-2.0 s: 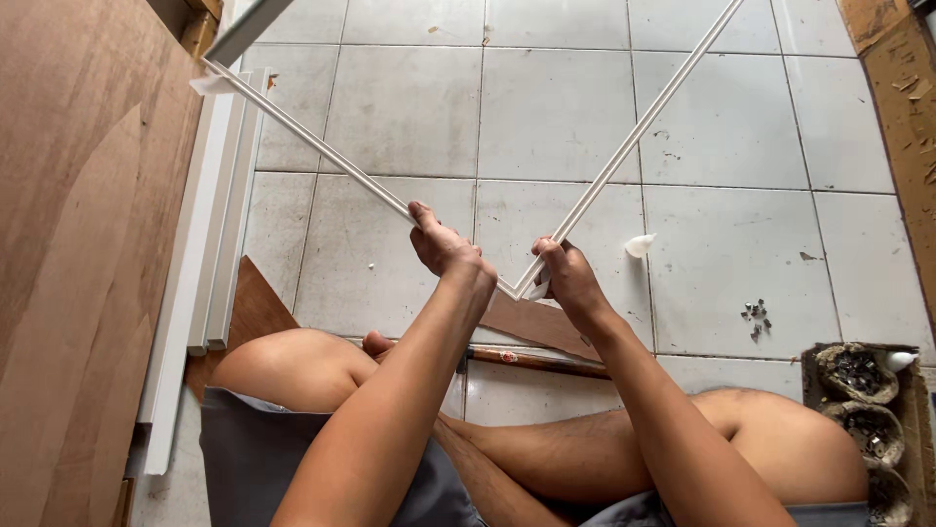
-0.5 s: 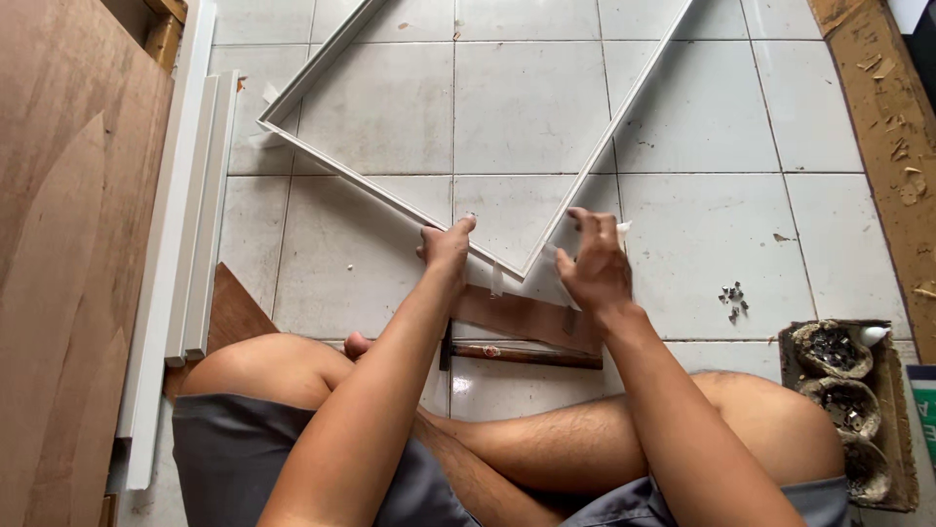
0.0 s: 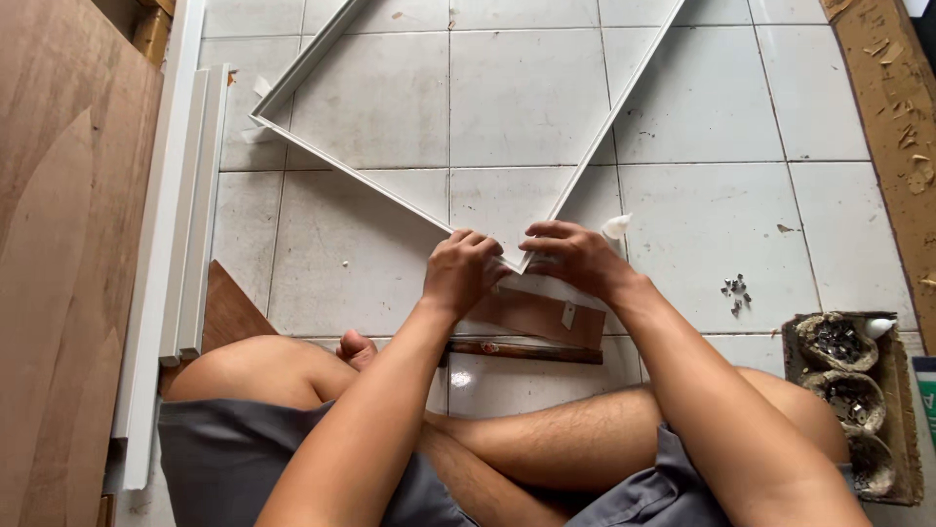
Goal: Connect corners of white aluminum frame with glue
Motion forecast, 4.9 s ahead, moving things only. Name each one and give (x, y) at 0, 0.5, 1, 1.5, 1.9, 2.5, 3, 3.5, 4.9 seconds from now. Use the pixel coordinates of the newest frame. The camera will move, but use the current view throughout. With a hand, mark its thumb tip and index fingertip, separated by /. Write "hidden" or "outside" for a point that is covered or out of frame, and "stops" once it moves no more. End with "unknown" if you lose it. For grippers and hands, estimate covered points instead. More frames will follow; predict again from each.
small white glue bottle: (614, 227) (614, 227) (614, 227) (614, 227) (614, 227) (614, 227) (614, 227) (614, 227) (547, 243)
left hand: (502, 267)/(499, 255) (508, 266)/(500, 256) (510, 267)/(504, 256) (508, 273)/(505, 259) (522, 288)/(504, 260) (526, 284)/(506, 258) (519, 282)/(505, 259) stops
right hand: (531, 267)/(521, 245) (525, 265)/(519, 246) (524, 267)/(518, 248) (526, 266)/(520, 248) (526, 264)/(521, 247) (526, 264)/(520, 248) (526, 263)/(522, 249) (527, 264)/(523, 246) (553, 244)/(543, 240)

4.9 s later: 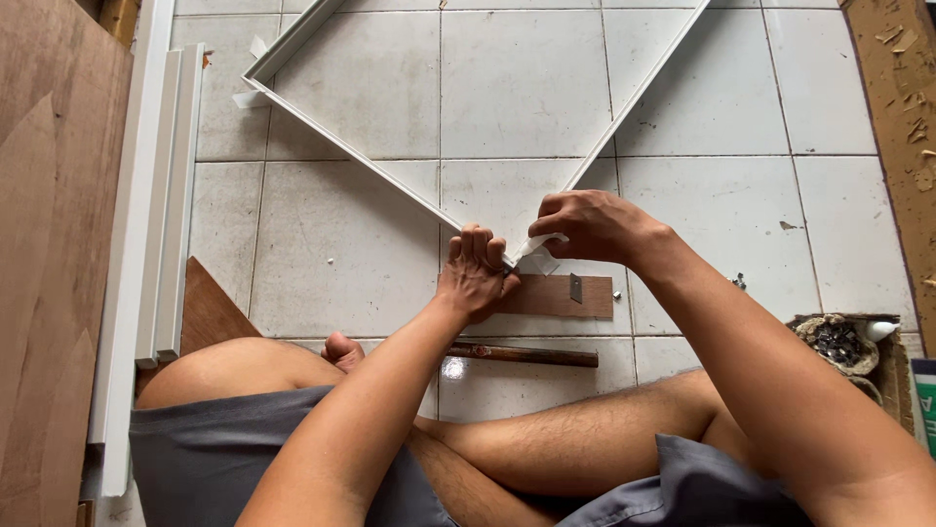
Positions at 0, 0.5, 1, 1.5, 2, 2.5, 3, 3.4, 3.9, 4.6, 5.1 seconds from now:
white rectangular aluminum frame: (477, 70) (475, 72) (477, 71) (476, 68) (480, 66) (482, 64) (481, 66) (480, 71) (489, 88) (496, 119) (500, 125)
small white glue bottle: (543, 242) (541, 242) (539, 242) (639, 209) (649, 208) stops
left hand: (513, 277)/(499, 254) (511, 275)/(498, 253) (513, 276)/(498, 255) (511, 276)/(497, 253) (514, 278)/(497, 255) (495, 262)/(498, 251) (498, 261)/(501, 251) (501, 265)/(505, 253) (537, 275)/(538, 267) (575, 292)/(574, 282) (576, 291)/(574, 280)
right hand: (549, 242)/(538, 237) (552, 242)/(538, 239) (551, 241)/(540, 242) (625, 219)/(636, 202) (586, 232)/(597, 216) (526, 258)/(518, 242) (523, 258)/(511, 240) (530, 260)/(521, 242) (567, 274)/(558, 254) (605, 288)/(604, 271) (608, 287)/(604, 269)

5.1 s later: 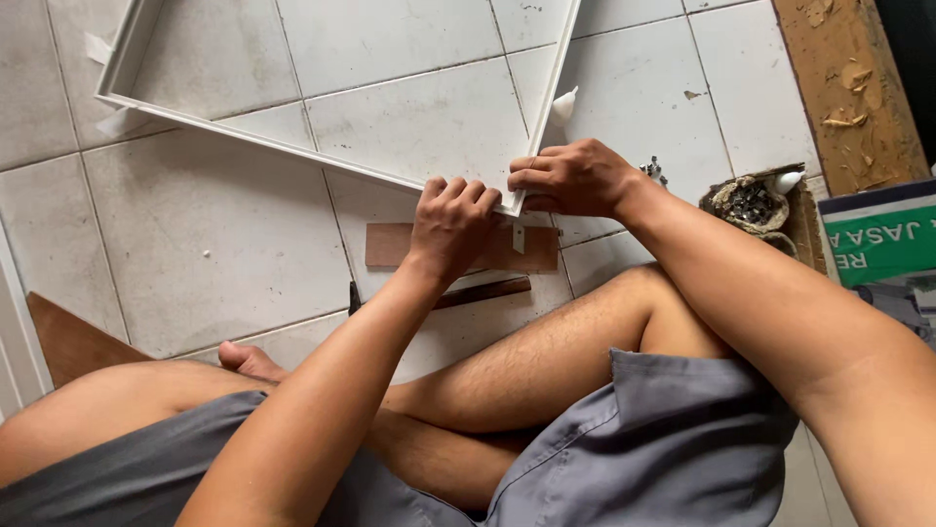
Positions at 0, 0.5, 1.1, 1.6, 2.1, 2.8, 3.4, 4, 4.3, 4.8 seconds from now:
white rectangular aluminum frame: (355, 37) (356, 38) (356, 36) (357, 34) (356, 38) (358, 39) (358, 35) (360, 29) (361, 28) (362, 12)

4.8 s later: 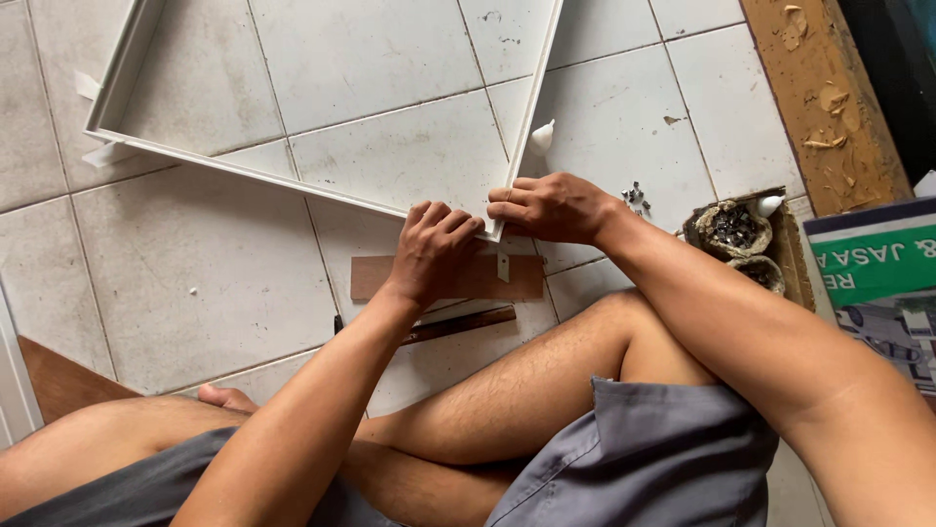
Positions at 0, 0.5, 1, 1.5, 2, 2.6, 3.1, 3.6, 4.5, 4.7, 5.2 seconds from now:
right hand: (504, 225)/(493, 213) (501, 222)/(489, 211) (503, 221)/(489, 211) (501, 221)/(489, 211) (504, 223)/(490, 211) (507, 222)/(494, 211) (528, 201)/(499, 203) (523, 197)/(506, 193) (507, 207)/(511, 241) (512, 208)/(520, 237) (510, 229)/(520, 245)

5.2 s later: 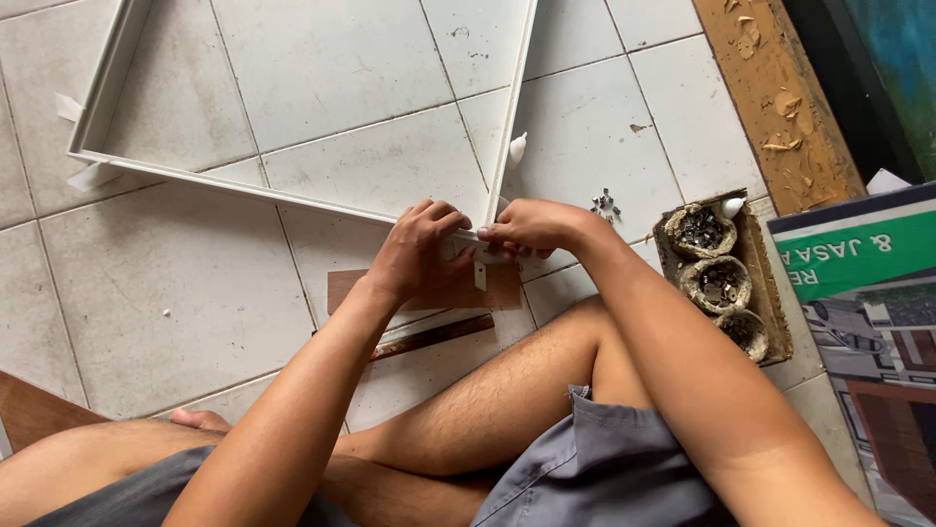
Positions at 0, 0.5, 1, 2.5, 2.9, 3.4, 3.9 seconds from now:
right hand: (488, 240)/(499, 255) (487, 234)/(496, 249) (482, 237)/(497, 250) (476, 234)/(495, 247) (476, 235)/(497, 248) (483, 215)/(494, 248) (480, 233)/(496, 250)

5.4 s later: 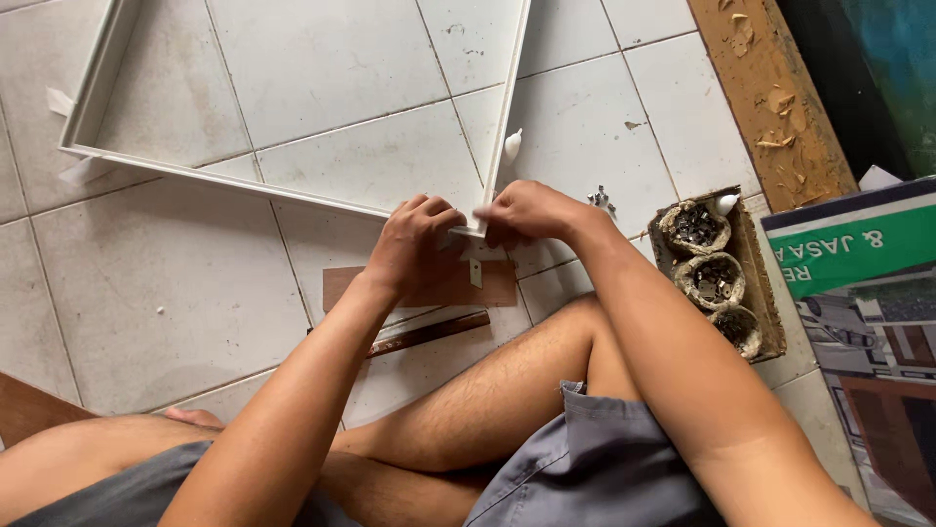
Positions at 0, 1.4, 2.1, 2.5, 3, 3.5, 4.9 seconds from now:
white rectangular aluminum frame: (319, 63) outside outside outside outside outside outside
left hand: (462, 243)/(461, 227) (302, 307)/(295, 298) (362, 286)/(363, 221) (319, 242)/(288, 224) (290, 255)/(319, 219) (192, 248)/(170, 211) (183, 127)/(141, 106)
right hand: (475, 210)/(489, 243) (465, 229)/(477, 229) (445, 219)/(462, 229) (462, 195)/(472, 211) (436, 209)/(450, 230) (432, 215)/(444, 222) (493, 88)/(507, 84)

